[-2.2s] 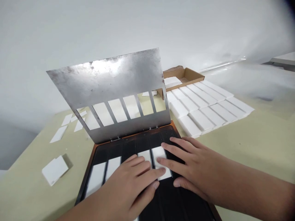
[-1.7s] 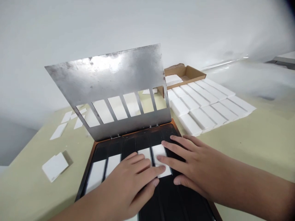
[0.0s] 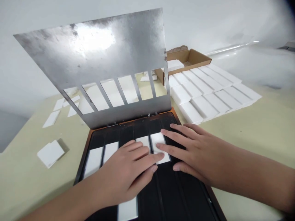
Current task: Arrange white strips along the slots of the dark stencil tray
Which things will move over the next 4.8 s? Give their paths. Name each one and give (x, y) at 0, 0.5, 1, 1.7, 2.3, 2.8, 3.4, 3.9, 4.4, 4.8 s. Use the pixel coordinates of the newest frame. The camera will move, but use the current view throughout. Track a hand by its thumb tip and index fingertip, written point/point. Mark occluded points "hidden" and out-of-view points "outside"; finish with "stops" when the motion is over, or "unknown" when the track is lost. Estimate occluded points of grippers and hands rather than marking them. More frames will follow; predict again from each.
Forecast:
left hand: (152, 165)/(164, 160) (152, 165)/(163, 160) (153, 165)/(163, 160) (152, 164)/(165, 157) (151, 164)/(164, 157) (153, 165)/(165, 159) (152, 167)/(163, 162) (152, 167)/(163, 162) (150, 169)/(164, 162) (152, 172)/(160, 163)
right hand: (174, 164)/(160, 147) (174, 164)/(160, 147) (174, 164)/(160, 146) (174, 166)/(160, 145) (175, 168)/(161, 146) (174, 167)/(160, 148) (172, 167)/(159, 149) (170, 164)/(158, 149) (167, 161)/(157, 150) (164, 155)/(157, 148)

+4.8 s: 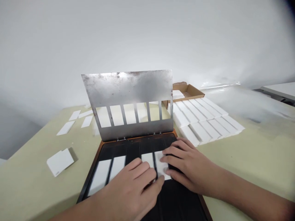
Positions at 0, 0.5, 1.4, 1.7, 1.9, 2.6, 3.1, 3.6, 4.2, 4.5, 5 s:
white strip: (162, 166) (163, 166) (162, 166) (163, 171) (166, 179) (167, 185) (167, 185) (166, 186) (166, 181) stops
left hand: (157, 186)/(164, 179) (160, 184)/(164, 175) (161, 193)/(166, 182) (161, 197)/(166, 185) (163, 208)/(167, 195) (164, 213)/(169, 201) (164, 212)/(168, 201) (163, 211)/(167, 202) (167, 215)/(167, 204) (168, 218)/(164, 202) (165, 212)/(165, 200)
right hand: (168, 171)/(161, 164) (167, 160)/(162, 160) (172, 159)/(157, 154) (167, 164)/(155, 159) (165, 172)/(154, 167) (160, 178)/(160, 177) (161, 180)/(161, 178) (164, 179)/(162, 179) (163, 176)/(155, 163) (166, 173)/(158, 159) (171, 202)/(160, 167)

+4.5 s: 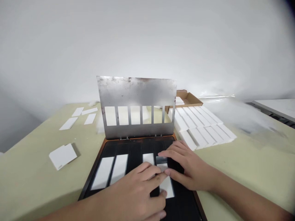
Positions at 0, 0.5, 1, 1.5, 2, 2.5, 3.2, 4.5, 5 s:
left hand: (167, 212)/(163, 198) (164, 207)/(165, 197) (167, 218)/(175, 205) (169, 207)/(173, 186) (166, 215)/(174, 202) (169, 212)/(173, 193) (168, 213)/(172, 195) (163, 201)/(169, 195) (150, 207)/(161, 189)
right hand: (167, 172)/(160, 158) (170, 199)/(161, 166) (164, 174)/(161, 168) (170, 204)/(162, 167) (162, 178)/(163, 169) (164, 166)/(160, 158) (169, 175)/(166, 176) (181, 166)/(182, 178) (161, 179)/(171, 179)

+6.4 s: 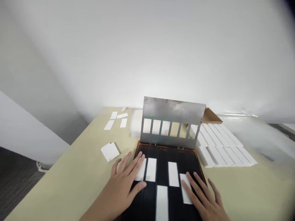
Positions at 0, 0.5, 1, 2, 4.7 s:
white strip: (186, 188) (190, 194) outside hidden hidden
white strip: (141, 170) (140, 185) outside hidden hidden
white strip: (151, 169) (151, 169) (151, 169) (154, 175) hidden
white strip: (173, 174) (173, 174) (173, 174) (179, 220) hidden
white strip: (162, 203) (162, 203) (162, 203) outside hidden
left hand: (142, 180)/(144, 158) (143, 201)/(145, 178) outside (155, 192)/(163, 175) outside
right hand: (185, 212)/(182, 184) (191, 216)/(185, 190) outside outside outside

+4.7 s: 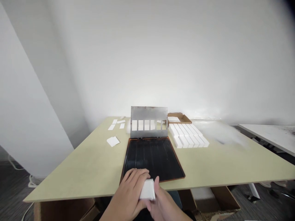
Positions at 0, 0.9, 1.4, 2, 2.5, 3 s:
stack of white strips: (147, 190) (148, 187) (148, 188) (146, 185) (170, 150) (179, 139)
left hand: (153, 200)/(152, 177) (152, 200)/(151, 172) (149, 196)/(154, 173) (144, 189)/(150, 173) (124, 173)/(121, 154) (115, 166)/(112, 153)
right hand: (152, 176)/(138, 191) (152, 185)/(148, 175) (154, 186)/(147, 176) (150, 185)/(152, 190) (173, 156)/(173, 157) (178, 142)/(178, 137)

